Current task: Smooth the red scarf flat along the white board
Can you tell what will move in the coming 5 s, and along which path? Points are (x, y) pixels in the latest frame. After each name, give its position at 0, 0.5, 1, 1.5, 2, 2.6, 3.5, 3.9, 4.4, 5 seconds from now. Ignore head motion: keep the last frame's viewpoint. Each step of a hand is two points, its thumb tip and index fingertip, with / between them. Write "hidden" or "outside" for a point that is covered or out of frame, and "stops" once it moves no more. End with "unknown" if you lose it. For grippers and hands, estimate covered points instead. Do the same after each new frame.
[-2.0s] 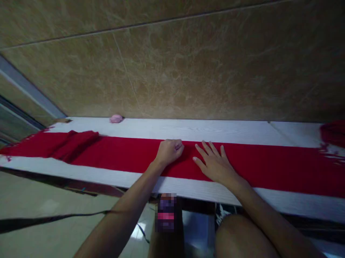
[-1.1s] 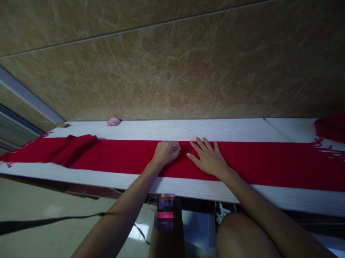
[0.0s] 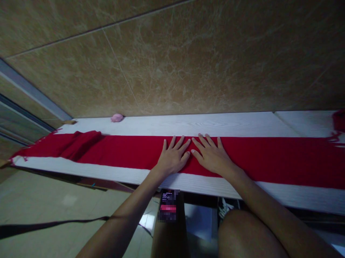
right hand: (192, 151)/(192, 139) (192, 150)/(193, 139) (193, 150)/(193, 139) (194, 151)/(194, 139) (192, 150)/(193, 138) (194, 150)/(194, 138) (193, 151)/(194, 138) (193, 150)/(194, 139) (213, 151)/(215, 139) (265, 151)/(257, 144)

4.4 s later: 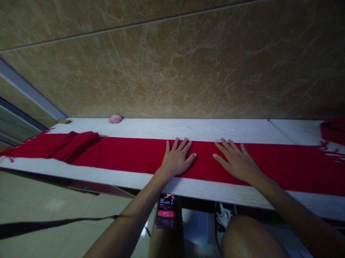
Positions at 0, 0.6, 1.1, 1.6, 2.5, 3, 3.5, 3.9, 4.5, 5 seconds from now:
right hand: (213, 155)/(214, 143) (262, 157)/(253, 150) (225, 150)/(225, 141) (215, 154)/(214, 144) (257, 153)/(258, 145) (221, 151)/(221, 140) (245, 153)/(244, 144) (249, 153)/(248, 144) stops

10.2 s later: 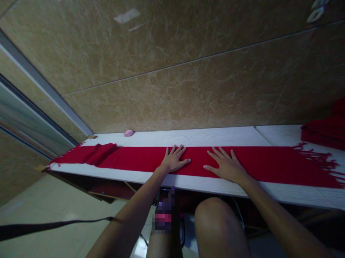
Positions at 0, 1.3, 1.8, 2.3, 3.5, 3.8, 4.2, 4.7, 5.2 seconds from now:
left hand: (191, 159)/(186, 147) (193, 160)/(188, 148) (193, 160)/(188, 148) (193, 160)/(188, 148) (198, 160)/(195, 149) (199, 161)/(195, 149) (199, 161)/(195, 149) (198, 156)/(196, 147) (199, 156)/(197, 147)

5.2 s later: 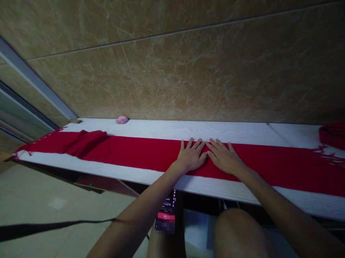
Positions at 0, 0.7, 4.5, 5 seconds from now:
long red fringed scarf: (176, 156) (175, 157) (177, 149) (176, 147)
right hand: (208, 152)/(205, 143) (212, 150)/(211, 140) (252, 148)/(249, 137) (251, 146)/(250, 138)

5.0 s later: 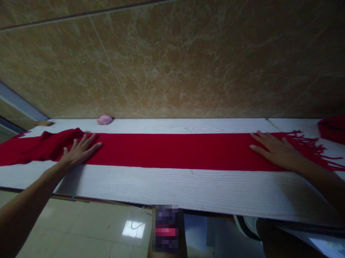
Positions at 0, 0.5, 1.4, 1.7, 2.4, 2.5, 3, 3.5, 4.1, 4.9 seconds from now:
left hand: (101, 141)/(110, 142) (144, 125)/(140, 118) (216, 146)/(211, 134) (213, 148)/(210, 135) (216, 148)/(210, 135) (216, 148)/(211, 135) unknown
right hand: (252, 145)/(249, 136) (240, 139)/(239, 130) (217, 145)/(212, 136) (216, 145)/(215, 134) (216, 145)/(218, 134) (216, 146)/(219, 135) (216, 145)/(219, 134) (216, 145)/(219, 133) (216, 145)/(219, 133) (216, 145)/(220, 130)

